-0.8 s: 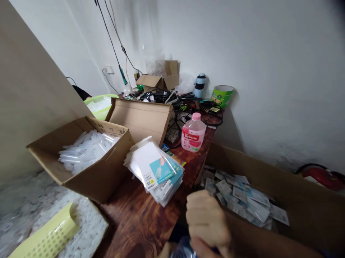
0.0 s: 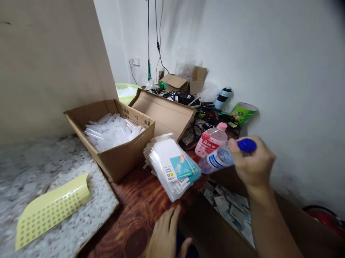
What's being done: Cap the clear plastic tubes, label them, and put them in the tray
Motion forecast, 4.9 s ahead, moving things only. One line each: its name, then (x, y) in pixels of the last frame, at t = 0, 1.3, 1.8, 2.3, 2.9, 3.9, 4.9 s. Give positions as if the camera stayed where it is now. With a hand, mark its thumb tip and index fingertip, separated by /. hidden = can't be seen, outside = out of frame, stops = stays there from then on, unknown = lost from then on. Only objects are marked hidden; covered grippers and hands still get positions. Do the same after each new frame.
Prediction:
clear water bottle with blue label: (220, 158) (214, 150) (214, 150) (214, 150) hidden hidden hidden
blue bottle cap: (246, 145) (226, 137) (226, 137) (226, 137) hidden hidden hidden
small red and blue candy wrapper: hidden hidden hidden (139, 205) outside (8, 165) (21, 165)
right hand: (230, 141)/(236, 146) (192, 168)/(185, 159) unknown

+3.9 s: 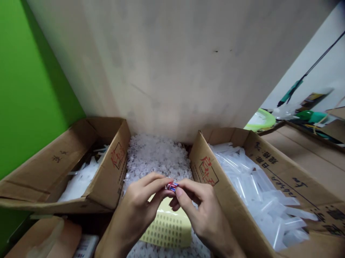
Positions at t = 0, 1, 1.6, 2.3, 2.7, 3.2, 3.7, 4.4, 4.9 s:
small red and blue candy wrapper: (172, 186) (174, 187) (185, 184) (178, 180) (179, 181) (185, 185) (186, 185) (187, 185) (169, 185)
left hand: (168, 188)/(181, 182) (171, 190)/(179, 187) (181, 179)/(184, 174) (178, 178)/(178, 178) (184, 181)/(180, 180) (185, 181)/(192, 182) (187, 182)/(191, 184) (177, 187)/(188, 188) unknown
right hand: (174, 186)/(170, 202) (178, 193)/(176, 207) (188, 180)/(183, 194) (184, 183)/(178, 185) (181, 177)/(180, 184) (187, 173)/(187, 182) (187, 171)/(187, 182) (191, 172)/(188, 185) (180, 176)/(182, 179)

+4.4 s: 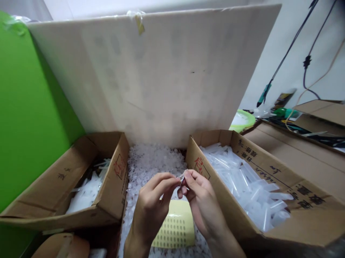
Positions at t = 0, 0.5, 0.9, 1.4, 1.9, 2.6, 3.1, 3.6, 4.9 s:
small red and blue candy wrapper: (182, 180) (168, 181) (69, 154) (79, 161) (86, 203) hidden hidden hidden hidden
small translucent tube cap: hidden hidden hidden hidden hidden hidden hidden (191, 201) (165, 181)
right hand: (184, 170)/(184, 182) (176, 174)/(179, 177) (104, 156)/(93, 152) (85, 167)/(91, 165) (177, 177)/(178, 179) (230, 177)/(227, 180) unknown

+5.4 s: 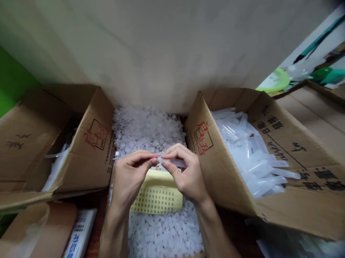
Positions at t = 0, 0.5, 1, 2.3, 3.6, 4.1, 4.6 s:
clear plastic tube: (175, 163) (171, 166) (167, 163) (179, 166) (185, 169) (171, 177) (184, 162)
small translucent tube cap: (160, 159) (157, 162) (154, 159) (163, 159) (170, 166) (165, 173) (174, 161)
left hand: (158, 159)/(161, 158) (158, 160)/(160, 161) (151, 161)/(155, 159) (160, 155)/(157, 154) (168, 161)/(163, 182) unknown
right hand: (163, 160)/(163, 163) (160, 162)/(159, 164) (161, 161)/(154, 158) (165, 163)/(167, 160) (172, 162)/(176, 169) (159, 166)/(167, 173) (170, 161)/(174, 160)

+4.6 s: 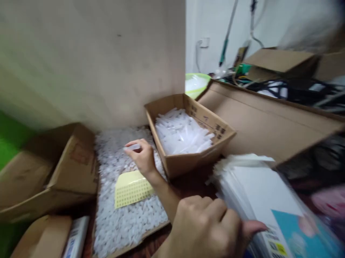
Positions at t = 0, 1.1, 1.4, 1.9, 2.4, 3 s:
yellow sticker sheet: (135, 188) (117, 168) (119, 155) (121, 154) stops
small translucent tube cap: (126, 148) (134, 146) (135, 150) (136, 150) stops
left hand: (258, 237)/(233, 246) (112, 159)/(117, 150) (112, 155)/(114, 146) (114, 152)/(115, 152) (115, 152)/(118, 151) (113, 153)/(116, 154)
right hand: (123, 149)/(125, 148) (121, 147)/(125, 150) (119, 151)/(121, 157) (120, 151)/(118, 154) (125, 150)/(120, 155) (125, 152)/(122, 158)

